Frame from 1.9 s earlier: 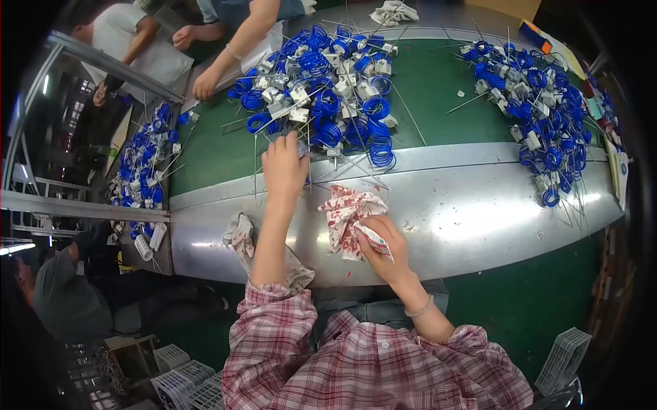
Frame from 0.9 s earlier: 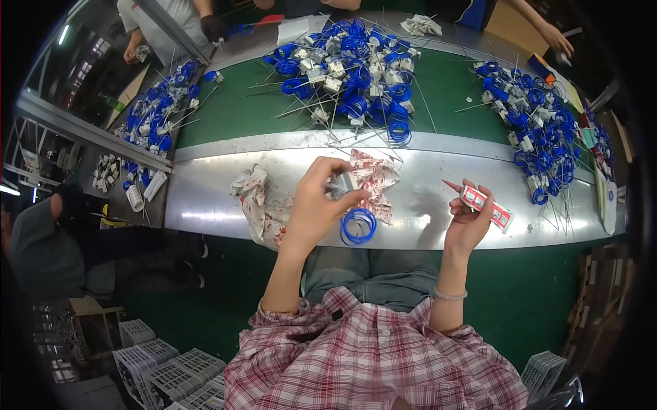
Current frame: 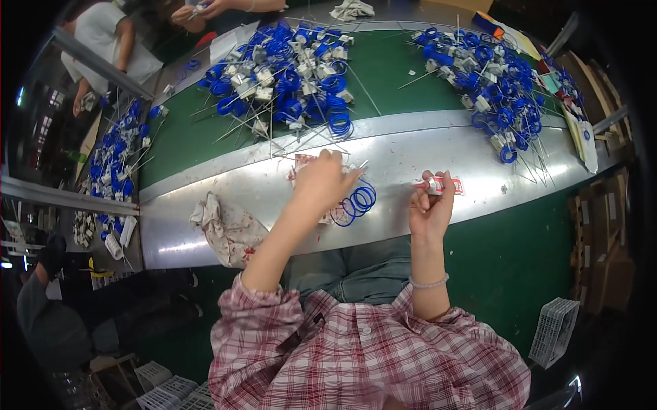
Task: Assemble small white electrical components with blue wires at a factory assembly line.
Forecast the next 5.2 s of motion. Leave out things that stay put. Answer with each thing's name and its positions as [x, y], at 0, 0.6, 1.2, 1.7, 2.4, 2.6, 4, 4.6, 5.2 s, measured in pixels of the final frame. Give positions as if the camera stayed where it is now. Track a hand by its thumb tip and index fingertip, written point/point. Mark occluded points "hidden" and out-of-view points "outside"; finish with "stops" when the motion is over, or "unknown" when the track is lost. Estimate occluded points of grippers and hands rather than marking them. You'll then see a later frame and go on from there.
red and white glue tube: [441, 186] [464, 191] [481, 198] [537, 217] [460, 307] [454, 310] [436, 292] [435, 291] [554, 259]
white component with blue coil: [343, 174] [354, 177] [313, 233] [328, 252] [357, 288] [360, 288] [357, 276] [358, 275] [394, 157]
left hand: [351, 174]/[333, 161] [372, 183]/[353, 165] [301, 243]/[307, 207] [295, 255]/[335, 230] [306, 299]/[374, 260] [311, 301]/[382, 264] [302, 288]/[377, 253] [301, 281]/[377, 255] [379, 150]/[395, 145]
right hand: [449, 174]/[440, 174] [469, 181]/[461, 182] [482, 181]/[475, 177] [542, 197]/[535, 194] [479, 314]/[470, 282] [480, 321]/[463, 286] [465, 309]/[442, 260] [459, 304]/[443, 260] [556, 243]/[553, 233]

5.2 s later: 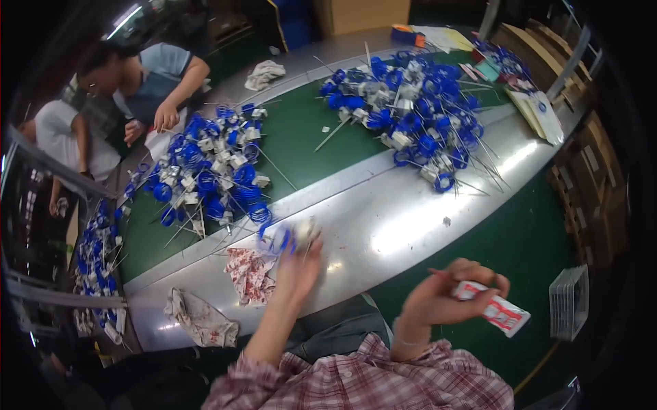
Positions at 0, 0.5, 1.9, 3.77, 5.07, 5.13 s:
red and white glue tube: [493, 306] [501, 273] [397, 270] [307, 386] [300, 371] [301, 374]
white component with blue coil: hidden hidden [145, 304] [257, 354] [248, 351] [246, 352]
left hand: [287, 232]/[304, 221] [313, 96]/[306, 92] [128, 310]/[159, 297] [218, 332]/[283, 344] [206, 330]/[277, 342] [205, 332]/[277, 345]
right hand: [493, 288]/[490, 276] [506, 255]/[504, 243] [391, 252]/[387, 241] [284, 374]/[286, 359] [280, 360]/[278, 341] [284, 364]/[281, 345]

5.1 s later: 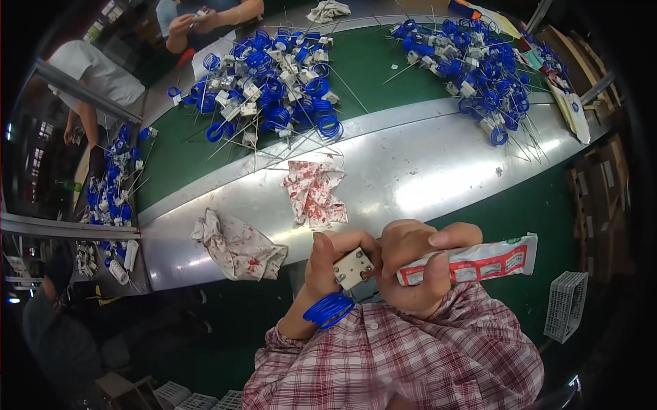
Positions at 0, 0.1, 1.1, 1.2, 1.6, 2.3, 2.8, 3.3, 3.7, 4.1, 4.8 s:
red and white glue tube: [467, 262] [470, 265] [559, 221] [563, 216] [532, 189] [492, 179] [509, 195] [542, 296] [496, 347] [495, 345] [479, 343]
white component with blue coil: [353, 269] [353, 270] [426, 69] [456, 43] hidden hidden hidden hidden hidden hidden hidden
white component with blue coil: hidden hidden hidden hidden hidden [201, 110] [135, 208] [348, 246] [383, 289] [385, 286] [384, 274]
left hand: [313, 235]/[375, 261] [313, 237]/[376, 264] [411, 47]/[432, 69] [441, 19]/[463, 38] [322, 48]/[317, 36] [199, 109]/[194, 103] [121, 215]/[131, 198] [304, 186]/[365, 228] [348, 219]/[413, 269] [349, 216]/[414, 265] [350, 205]/[410, 252]
right hand: [437, 257]/[438, 229] [443, 261]/[446, 233] [555, 204]/[554, 192] [559, 199]/[558, 186] [527, 173]/[522, 164] [480, 162]/[475, 157] [500, 176]/[495, 167] [549, 269]/[551, 239] [513, 345]/[507, 324] [505, 337]/[498, 314] [486, 345]/[478, 319]

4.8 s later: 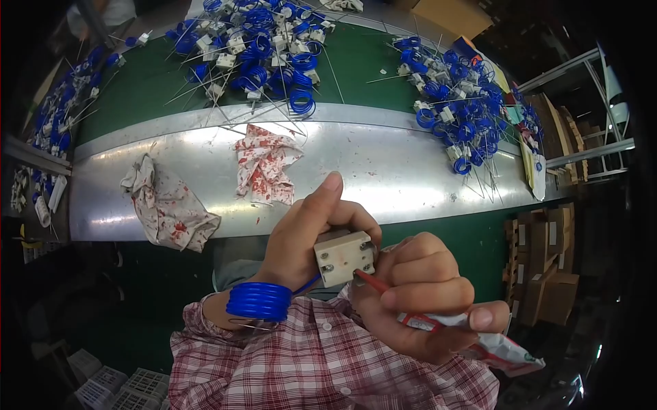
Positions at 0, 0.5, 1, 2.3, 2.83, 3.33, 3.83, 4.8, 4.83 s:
red and white glue tube: [472, 337] [485, 298] [478, 296] [521, 240] [502, 209] [492, 201] [493, 234] [496, 310] [498, 314]
white component with blue coil: [345, 258] [344, 255] [343, 237] [398, 101] hidden hidden hidden hidden hidden
white component with blue coil: hidden hidden hidden hidden hidden outside [211, 130] [314, 241] [319, 247]
left hand: [326, 169]/[375, 240] [330, 165]/[376, 235] [336, 175]/[371, 231] [386, 85]/[401, 96] [278, 10]/[271, 1] outside [185, 134]/[215, 123] [342, 258]/[325, 214] [345, 263]/[332, 219]
right hand: [475, 342]/[478, 309] [495, 299]/[481, 268] [487, 291]/[486, 247] [529, 236]/[528, 205] [501, 191]/[494, 179] [486, 179]/[481, 166] [491, 209]/[487, 189] [496, 305]/[505, 272] [497, 310]/[506, 276]

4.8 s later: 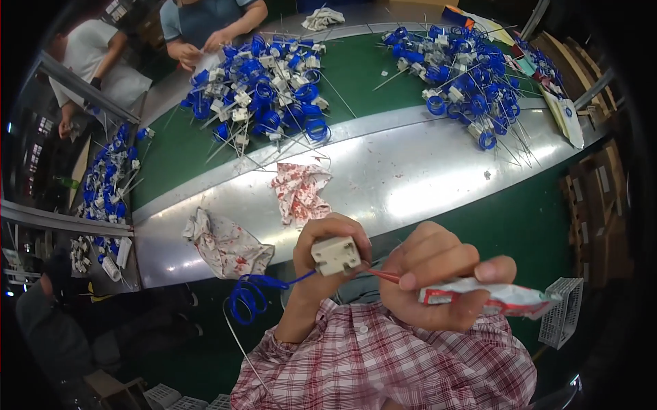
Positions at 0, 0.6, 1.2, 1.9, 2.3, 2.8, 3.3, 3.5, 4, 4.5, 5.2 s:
red and white glue tube: [485, 297] [464, 319] [442, 316] [445, 285] [439, 292] [450, 282] [448, 287] [443, 282] [497, 246] [547, 230] [520, 187]
white component with blue coil: [336, 255] [373, 286] [365, 280] [366, 278] [362, 268] [356, 261] [355, 260] [352, 255] [357, 203] [440, 40] [411, 86]
left hand: [363, 265]/[340, 231] [378, 293]/[367, 248] [380, 283]/[358, 241] [377, 280]/[359, 239] [373, 273]/[356, 234] [370, 266]/[356, 229] [368, 268]/[355, 228] [367, 261]/[355, 222] [359, 204]/[371, 194] [445, 48]/[434, 53] [243, 59]/[232, 52]
right hand: [490, 293]/[484, 257] [486, 346]/[493, 302] [459, 327]/[466, 298] [465, 305]/[449, 262] [455, 304]/[445, 264] [465, 293]/[453, 253] [467, 305]/[457, 255] [466, 307]/[458, 249] [512, 255]/[518, 203] [556, 220]/[553, 196] [519, 169]/[514, 156]

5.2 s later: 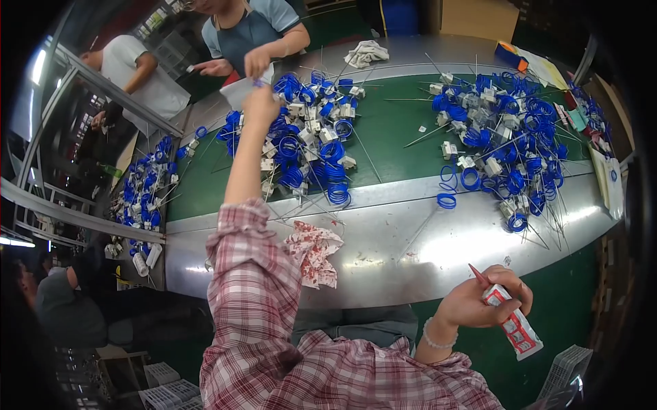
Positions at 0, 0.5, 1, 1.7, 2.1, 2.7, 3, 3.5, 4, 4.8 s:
red and white glue tube: [511, 320] [494, 333] [445, 387] outside outside outside outside outside outside [340, 406]
white component with blue coil: hidden [155, 196] [219, 286] [306, 343] [315, 349] [313, 365] [315, 364] [320, 362] [322, 362] [321, 350]
left hand: [275, 102]/[265, 93] [143, 203]/[151, 188] [202, 265]/[222, 276] [307, 309]/[321, 352] [307, 303]/[330, 351] [308, 312]/[339, 360] [310, 311]/[340, 362] [315, 307]/[346, 355] [317, 306]/[346, 354] [325, 298]/[339, 349]
right hand: [518, 302]/[522, 281] [502, 314]/[504, 292] [452, 373]/[455, 345] outside outside/[328, 406] outside outside outside outside/[314, 407] outside/[339, 390]

